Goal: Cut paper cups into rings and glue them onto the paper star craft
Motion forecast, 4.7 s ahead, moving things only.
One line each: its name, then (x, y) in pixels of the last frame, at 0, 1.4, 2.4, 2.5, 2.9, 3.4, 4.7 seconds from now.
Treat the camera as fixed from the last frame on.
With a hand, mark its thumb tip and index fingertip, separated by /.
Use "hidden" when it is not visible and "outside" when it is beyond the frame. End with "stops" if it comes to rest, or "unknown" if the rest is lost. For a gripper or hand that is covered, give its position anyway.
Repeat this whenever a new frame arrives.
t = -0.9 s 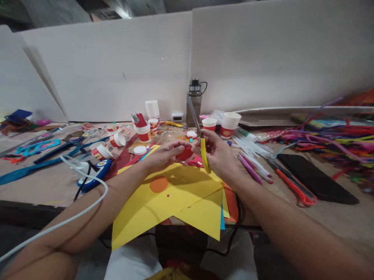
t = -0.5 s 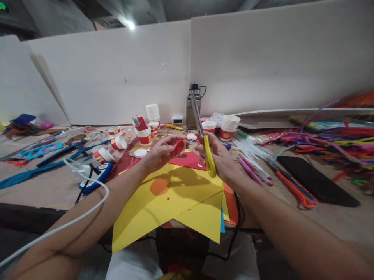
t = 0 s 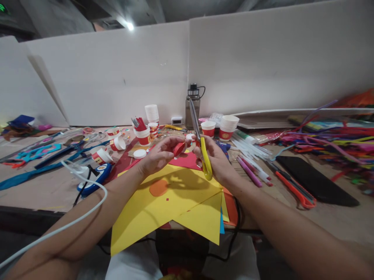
yellow and red handled scissors: (201, 138) (192, 160) stops
red paper circle with cup ring: (179, 148) (165, 132) (167, 132) (167, 132) (167, 133) (164, 132) (166, 136)
left hand: (176, 155)/(184, 141) (165, 137)/(170, 125) (167, 138)/(172, 125) (168, 138)/(172, 125) (167, 138)/(173, 127) (164, 137)/(170, 125) (166, 141)/(172, 129)
right hand: (193, 149)/(194, 140) (189, 165)/(188, 168) (188, 166)/(189, 170) (189, 165)/(190, 170) (191, 168)/(190, 172) (185, 167)/(193, 171) (185, 163)/(191, 170)

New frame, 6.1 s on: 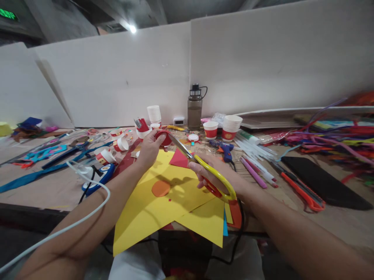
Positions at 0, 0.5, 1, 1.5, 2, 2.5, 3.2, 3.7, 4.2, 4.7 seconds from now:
left hand: (167, 134)/(167, 134) (169, 136)/(171, 131) stops
right hand: (187, 166)/(195, 168) (189, 161)/(197, 169) (191, 160)/(199, 172) (192, 161)/(201, 175) (192, 161)/(199, 173) (192, 162)/(194, 173) (193, 160)/(192, 170) (193, 159)/(193, 170) (193, 159)/(192, 171) (190, 163)/(198, 178)

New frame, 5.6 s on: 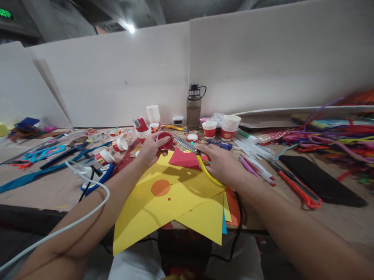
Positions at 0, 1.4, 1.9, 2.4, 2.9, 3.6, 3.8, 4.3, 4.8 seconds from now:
red paper circle with cup ring: (165, 142) (168, 145) (167, 146) (167, 146) (167, 146) stops

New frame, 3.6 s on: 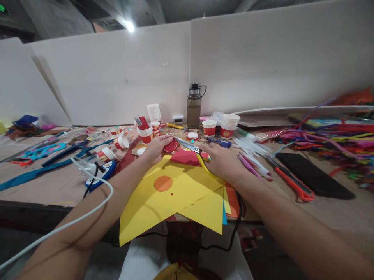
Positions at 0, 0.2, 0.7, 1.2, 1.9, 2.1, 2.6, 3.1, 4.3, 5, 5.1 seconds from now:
yellow and red handled scissors: (199, 152) (199, 152) (198, 154) (197, 153) (197, 154) (197, 164) (195, 170) (192, 174) stops
red paper circle with cup ring: (170, 145) (170, 146) (170, 146) (167, 145) (166, 146) (168, 150) (173, 153) (174, 157) stops
white paper cup base: (141, 151) (141, 151) (141, 151) (141, 151) (141, 151) (141, 151) (141, 151) (141, 151) (177, 148) (182, 146) (182, 146)
left hand: (173, 138)/(176, 139) (173, 138)/(176, 139) (174, 139)/(176, 140) (172, 137)/(174, 138) (172, 139)/(169, 137) (173, 143)/(170, 142) (176, 147)/(175, 145) (155, 146)/(151, 144) (179, 156)/(178, 145) (177, 140)/(180, 145) (177, 140)/(180, 145)
right hand: (201, 157)/(196, 145) (201, 157)/(197, 145) (203, 159)/(196, 148) (202, 158)/(194, 147) (195, 162)/(192, 151) (199, 171)/(200, 166) (199, 179)/(198, 173) (198, 181)/(191, 172) (177, 159)/(174, 142) (182, 152)/(181, 149) (183, 153)/(182, 148)

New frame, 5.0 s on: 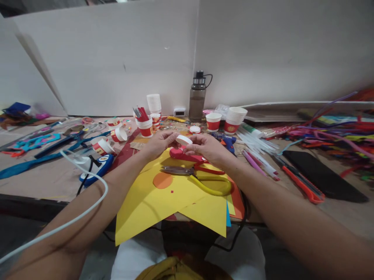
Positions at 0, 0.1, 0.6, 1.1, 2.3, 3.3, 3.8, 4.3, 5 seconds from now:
red paper circle with cup ring: (176, 152) (176, 152) (176, 152) (177, 153) (181, 138) (182, 139) stops
white paper cup base: (184, 141) (184, 141) (186, 144) (192, 143) (188, 139) (187, 140) stops
left hand: (179, 134)/(182, 140) (179, 134)/(182, 140) (178, 131)/(179, 138) (179, 159)/(175, 150) (185, 148)/(188, 129) (182, 146)/(188, 129) stops
right hand: (184, 147)/(183, 144) (185, 148)/(184, 143) (183, 154)/(181, 138) (186, 151)/(187, 139) (186, 147)/(188, 130) (186, 149)/(186, 131) (185, 150)/(185, 131) (185, 151)/(184, 134) (189, 148)/(183, 135)

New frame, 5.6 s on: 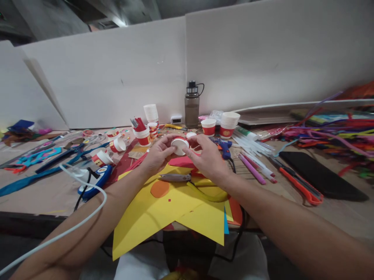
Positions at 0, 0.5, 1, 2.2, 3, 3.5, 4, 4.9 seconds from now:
red paper circle with cup ring: (179, 142) (180, 142) (178, 143) (179, 150) (180, 143) stops
left hand: (179, 147)/(180, 137) (179, 147)/(181, 137) (177, 145)/(179, 136) (181, 150)/(183, 144) (182, 152)/(182, 135) stops
right hand: (183, 148)/(186, 143) (185, 146)/(187, 142) (182, 151)/(185, 139) (182, 160)/(180, 140) (182, 153)/(184, 138) (180, 153)/(183, 140) (181, 153)/(182, 140) (181, 154)/(180, 136)

